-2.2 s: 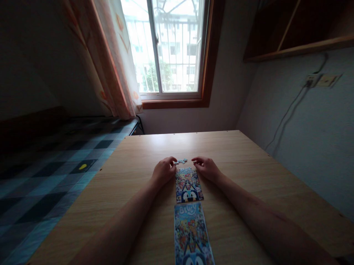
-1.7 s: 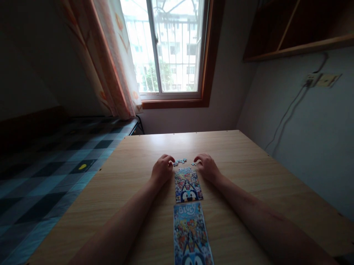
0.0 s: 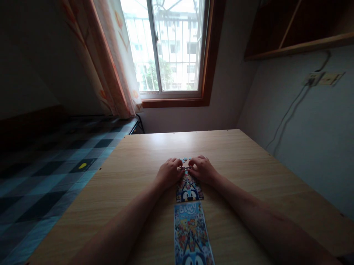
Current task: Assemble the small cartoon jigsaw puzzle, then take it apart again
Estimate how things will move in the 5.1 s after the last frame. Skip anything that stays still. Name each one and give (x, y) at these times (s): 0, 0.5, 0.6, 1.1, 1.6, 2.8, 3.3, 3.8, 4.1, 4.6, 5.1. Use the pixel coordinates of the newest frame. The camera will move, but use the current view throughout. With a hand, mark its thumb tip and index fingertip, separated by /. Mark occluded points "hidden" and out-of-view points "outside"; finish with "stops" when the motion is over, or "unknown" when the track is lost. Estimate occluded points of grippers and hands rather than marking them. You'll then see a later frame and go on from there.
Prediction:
small jigsaw piece: (181, 169) (181, 170) (181, 169) (177, 162) (176, 164) (178, 164) (180, 164) hidden hidden hidden hidden
left hand: (182, 170)/(181, 167) (181, 169)/(183, 170) (181, 169)/(183, 169) (175, 162)/(178, 161) (171, 161)/(174, 158) (171, 165)/(176, 166) (174, 166)/(181, 166) (180, 168)/(186, 169) (179, 167)/(184, 165) (177, 167)/(182, 167) (176, 173)/(177, 176)
right hand: (190, 170)/(190, 166) (189, 170)/(188, 170) (189, 169)/(188, 170) (191, 164)/(189, 165) (194, 162)/(189, 158) (194, 160)/(194, 165) (191, 163)/(188, 165) (192, 164)/(190, 164) (191, 165)/(190, 166) (192, 165)/(189, 163) (195, 172)/(196, 172)

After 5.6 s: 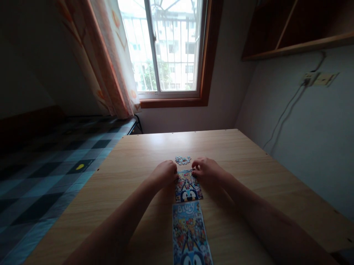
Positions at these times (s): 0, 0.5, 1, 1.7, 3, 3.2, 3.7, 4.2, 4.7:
joined jigsaw pieces: hidden (179, 173) (178, 172) (175, 166) (171, 160) (173, 160) (172, 160) (174, 168) (174, 166)
left hand: (176, 176)/(175, 178) (176, 177)/(176, 172) (173, 173)/(177, 171) (172, 168)/(176, 165) (170, 162)/(172, 162) (171, 162)/(173, 161) stops

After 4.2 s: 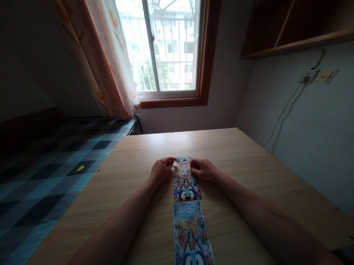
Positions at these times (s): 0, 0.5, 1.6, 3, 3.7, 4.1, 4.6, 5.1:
joined jigsaw pieces: (187, 171) (186, 170) (186, 170) (184, 163) (185, 164) (184, 164) (183, 164) (180, 166)
left hand: (172, 161)/(177, 160) (171, 162)/(175, 158) (184, 173)/(183, 172) (178, 163)/(181, 163) (183, 166)/(183, 165) (182, 165)/(181, 168) (179, 163)/(178, 166) (175, 163)/(178, 158)
right hand: (192, 170)/(191, 169) (192, 170)/(191, 169) (190, 170)/(188, 170) (192, 164)/(189, 161) (188, 166)/(187, 165) (187, 166)/(187, 167) (188, 165)/(187, 166) (193, 164)/(190, 164)

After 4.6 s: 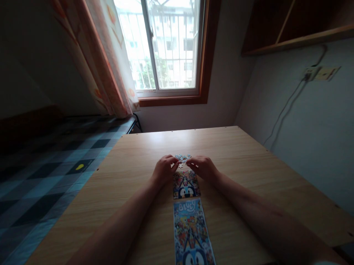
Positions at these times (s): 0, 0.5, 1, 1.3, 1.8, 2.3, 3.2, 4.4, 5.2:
strip of jigsaw pieces: hidden hidden hidden hidden hidden hidden (183, 173) (182, 169) (179, 166)
left hand: (179, 162)/(179, 165) (175, 162)/(178, 157) (178, 163)/(178, 165) (176, 172)/(178, 173) (178, 177)/(178, 177) (178, 177)/(178, 174) (180, 173)/(177, 173) (178, 171)/(176, 171) (180, 166)/(176, 166)
right hand: (188, 164)/(187, 165) (193, 163)/(190, 163) (188, 172)/(185, 170) (186, 173)/(185, 167) (189, 177)/(191, 176) (190, 177)/(189, 171) (192, 173)/(191, 173) (192, 172)/(191, 171) (191, 165)/(189, 163)

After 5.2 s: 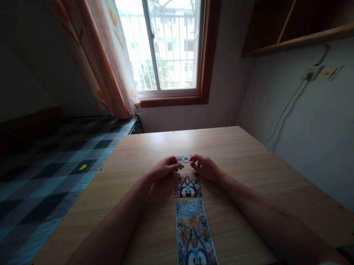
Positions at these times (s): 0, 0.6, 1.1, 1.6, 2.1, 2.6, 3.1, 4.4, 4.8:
left hand: (182, 166)/(178, 167) (183, 164)/(179, 165) (186, 165)/(182, 166) (180, 163)/(179, 165) (177, 163)/(180, 163) (176, 161)/(182, 157) (185, 167)/(189, 161) (184, 165)/(185, 166) (181, 163)/(182, 164)
right hand: (193, 165)/(190, 163) (191, 166)/(185, 166) (191, 164)/(188, 163) (192, 162)/(189, 162) (192, 163)/(188, 163) (192, 163)/(188, 164) (189, 167)/(183, 169) (191, 164)/(188, 165) (193, 162)/(190, 163)

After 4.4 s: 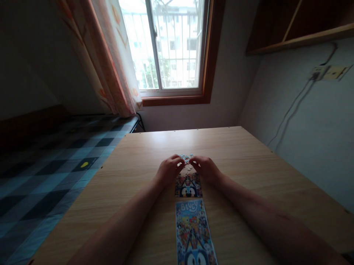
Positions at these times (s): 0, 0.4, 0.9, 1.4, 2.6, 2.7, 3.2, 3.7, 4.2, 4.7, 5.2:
colorful jigsaw piece: hidden hidden hidden hidden hidden hidden hidden hidden (180, 174) (180, 174) (179, 164)
left hand: (184, 164)/(185, 165) (181, 162)/(182, 163) (178, 159)/(178, 160) (177, 158)/(178, 160) (187, 169)/(189, 168) (186, 167)/(188, 166) (185, 167)/(181, 172) (178, 175)/(180, 176) (177, 176)/(178, 175) (178, 177)/(178, 174) (178, 165)/(180, 165)
right hand: (191, 163)/(188, 164) (193, 161)/(190, 162) (192, 164)/(188, 167) (194, 163)/(190, 165) (197, 161)/(192, 161) (196, 162)/(192, 161) (194, 163)/(191, 164) (195, 177)/(196, 178) (194, 175)/(193, 176) (194, 175)/(191, 175) (194, 175)/(192, 172)

